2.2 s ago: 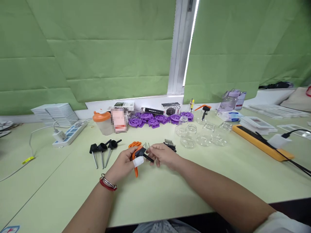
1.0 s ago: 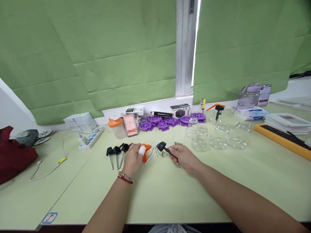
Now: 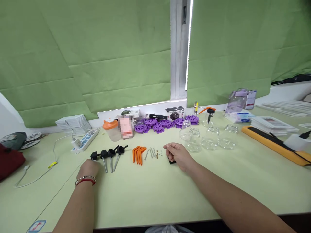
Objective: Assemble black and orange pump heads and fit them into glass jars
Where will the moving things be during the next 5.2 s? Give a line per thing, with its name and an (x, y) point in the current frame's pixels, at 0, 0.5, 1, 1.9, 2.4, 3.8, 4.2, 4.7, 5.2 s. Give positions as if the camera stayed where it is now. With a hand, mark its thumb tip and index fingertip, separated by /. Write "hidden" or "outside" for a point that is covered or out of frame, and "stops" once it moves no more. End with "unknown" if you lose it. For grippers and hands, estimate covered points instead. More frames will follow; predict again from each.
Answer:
black pump head with metal tube: (94, 156) (98, 156) (91, 163) stops
left hand: (98, 164)/(95, 164) (104, 163)/(101, 167) (124, 156)/(122, 154) (160, 204)/(170, 174) (167, 205)/(174, 172) (135, 157)/(130, 161) (134, 157)/(130, 162) (124, 151)/(124, 147) (126, 153)/(125, 152)
right hand: (165, 145)/(165, 149) (169, 140)/(168, 143) (175, 135)/(172, 136) (169, 207)/(157, 184) (168, 207)/(155, 184) (190, 141)/(190, 133) (189, 142)/(187, 136) (184, 147)/(181, 144) (183, 147)/(180, 145)

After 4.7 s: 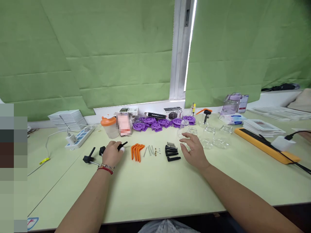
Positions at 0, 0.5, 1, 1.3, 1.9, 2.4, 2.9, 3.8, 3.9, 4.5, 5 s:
black pump head with metal tube: (120, 147) (123, 147) (120, 145) (119, 143) (127, 145) (127, 150) (136, 146) (141, 160) (141, 160) stops
black pump head with metal tube: (102, 151) (102, 151) (96, 154) stops
left hand: (122, 148)/(122, 144) (124, 150)/(123, 150) (123, 146)/(117, 138) (127, 143)/(119, 138) (122, 152)/(130, 139) (130, 146)/(131, 143) (140, 142)/(140, 142) (143, 154)/(143, 154) (143, 153)/(144, 154) (146, 152)/(148, 155) (146, 151)/(148, 155)
right hand: (183, 144)/(180, 141) (182, 145)/(179, 143) (181, 145)/(178, 144) (178, 148)/(174, 148) (157, 154)/(156, 157) (160, 157)/(157, 160) (163, 145)/(163, 146) (166, 156)/(165, 157) (165, 156)/(165, 158) (167, 154)/(168, 157) (167, 154)/(168, 158)

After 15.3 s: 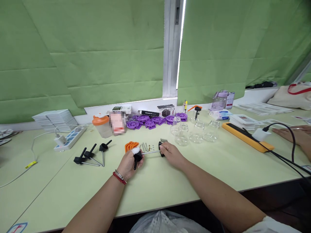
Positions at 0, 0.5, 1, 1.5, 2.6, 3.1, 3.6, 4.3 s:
black pump head with metal tube: (138, 156) (138, 156) (138, 157) (138, 157) (141, 132) (145, 133) stops
left hand: (140, 148)/(142, 152) (140, 148)/(142, 152) (140, 148)/(142, 152) (140, 148)/(142, 152) (129, 143)/(128, 143) (108, 147)/(105, 145) (112, 149)/(108, 144) (114, 144)/(108, 142)
right hand: (161, 146)/(162, 154) (160, 149)/(163, 154) (160, 146)/(162, 155) (160, 150)/(163, 155) (159, 132)/(159, 134) (161, 134)/(160, 134) (154, 137)/(152, 137) (149, 149)/(148, 150)

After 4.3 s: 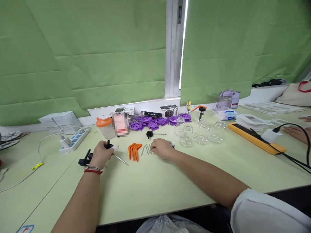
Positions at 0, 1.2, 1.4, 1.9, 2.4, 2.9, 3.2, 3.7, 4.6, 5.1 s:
black pump head with metal tube: (108, 147) (144, 160) stops
left hand: (118, 146)/(111, 144) (150, 165)/(151, 156) (150, 164)/(153, 157) (145, 161)/(153, 155) stops
right hand: (153, 150)/(152, 152) (165, 152)/(167, 154) (165, 152)/(168, 153) (166, 151)/(168, 152) (165, 150)/(168, 153) (165, 148)/(168, 157) stops

